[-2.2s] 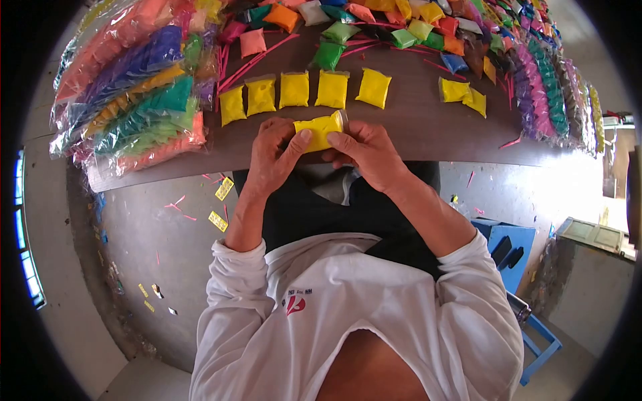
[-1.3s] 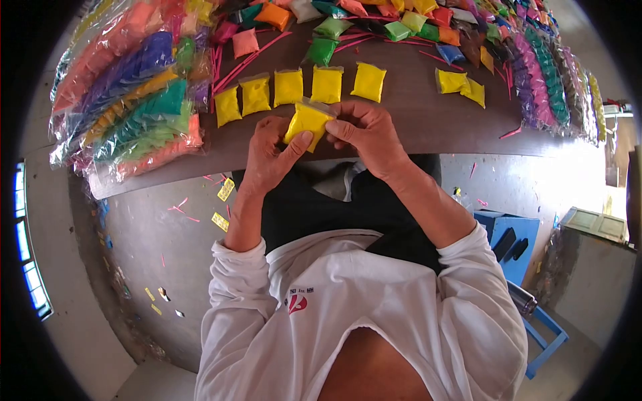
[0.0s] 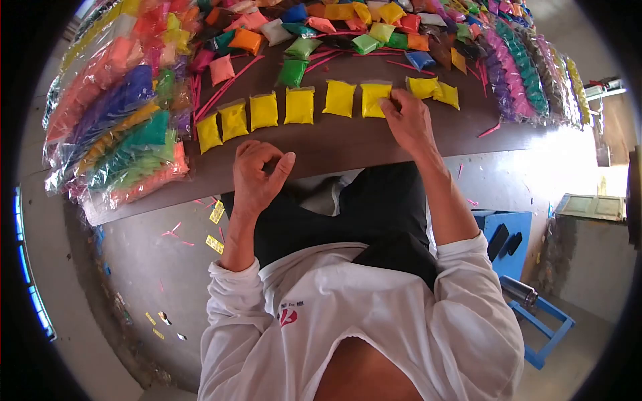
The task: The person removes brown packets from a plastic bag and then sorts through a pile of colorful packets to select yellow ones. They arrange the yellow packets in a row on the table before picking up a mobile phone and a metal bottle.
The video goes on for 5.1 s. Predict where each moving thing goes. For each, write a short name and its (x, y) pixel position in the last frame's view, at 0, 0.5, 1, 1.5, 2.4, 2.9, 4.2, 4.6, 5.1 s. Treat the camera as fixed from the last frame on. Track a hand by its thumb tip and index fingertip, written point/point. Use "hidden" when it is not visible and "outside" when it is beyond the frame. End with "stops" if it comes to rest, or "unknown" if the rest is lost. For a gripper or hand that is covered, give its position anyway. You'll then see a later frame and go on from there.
yellow packet: (376, 99) (368, 100) (360, 101) stops
yellow packet: (422, 87) (422, 87) (422, 88) (399, 96) (339, 140) (344, 142) (392, 98) stops
left hand: (293, 156)/(280, 163) (290, 156)/(281, 161) (292, 154)/(281, 161) (293, 153)/(281, 161) (337, 156)/(330, 162) (329, 155)/(327, 166) (338, 165)/(330, 168) stops
right hand: (383, 103)/(392, 102) (348, 109)/(345, 89) (429, 80)/(438, 69) (404, 100)/(407, 92) (346, 149)/(338, 150) (350, 150)/(344, 153) (396, 103)/(400, 91) (434, 98)/(438, 91) (430, 105)/(452, 87)

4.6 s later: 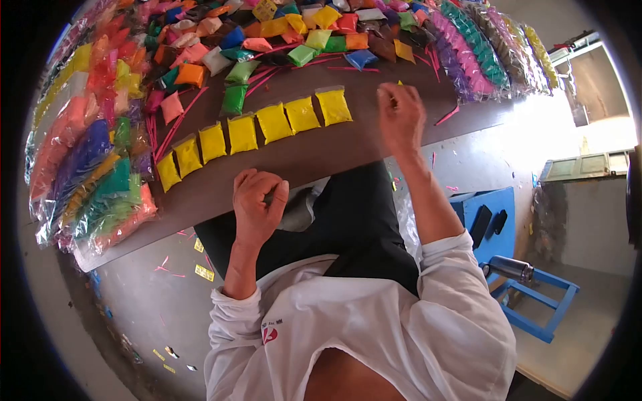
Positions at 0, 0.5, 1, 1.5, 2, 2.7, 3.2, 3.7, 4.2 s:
yellow packet: (400, 84) (390, 97) (287, 173) (277, 170) (276, 170) (278, 166) (349, 124) (365, 99) (361, 101)
left hand: (284, 183)/(281, 188) (286, 181)/(280, 186) (285, 185)/(278, 186) (270, 182)/(274, 182) (273, 182)/(278, 189) (282, 184)/(280, 191) (283, 182)/(278, 191) (289, 179)/(283, 188) (288, 173)/(280, 189)
right hand: (376, 95)/(380, 87) (375, 103)/(396, 79) (294, 161)/(288, 144) (282, 159)/(275, 143) (283, 160)/(276, 150) (278, 170)/(275, 166) (345, 129)/(348, 112) (366, 102)/(376, 80) (369, 100)/(367, 96)

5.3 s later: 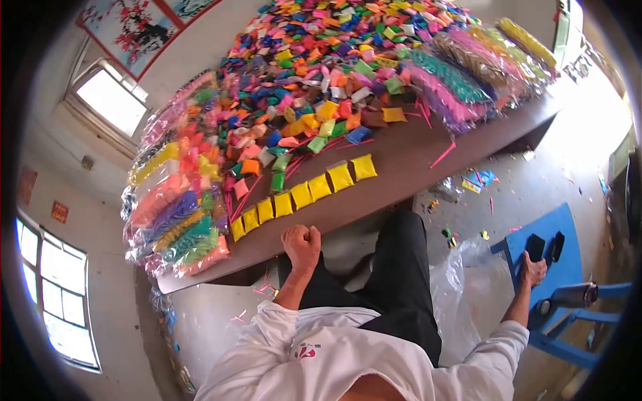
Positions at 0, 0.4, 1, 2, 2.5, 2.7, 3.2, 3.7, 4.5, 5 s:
metal bottle: (574, 296) (574, 296) (574, 296) (574, 296) (577, 295) (577, 295) (579, 295) (587, 236) (381, 258) (352, 324)
right hand: (526, 253)/(544, 259) (528, 251)/(544, 257) (525, 246)/(534, 252) (554, 289)/(557, 296) (574, 291)/(585, 315) (575, 289)/(583, 312) (579, 284)/(582, 304) (578, 235)/(601, 236) (334, 262)/(355, 173) (202, 295)/(190, 298)

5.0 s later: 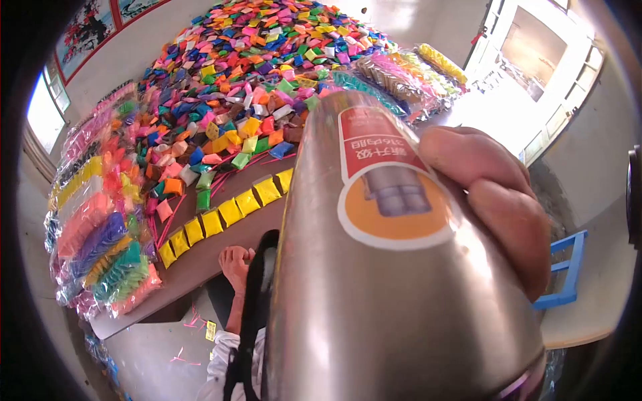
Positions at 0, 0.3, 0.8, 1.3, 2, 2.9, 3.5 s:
metal bottle: (396, 261) (444, 242) (489, 237) hidden hidden hidden (370, 270)
right hand: (340, 232)/(447, 160) (430, 274)/(521, 176) (490, 302)/(549, 174) unknown

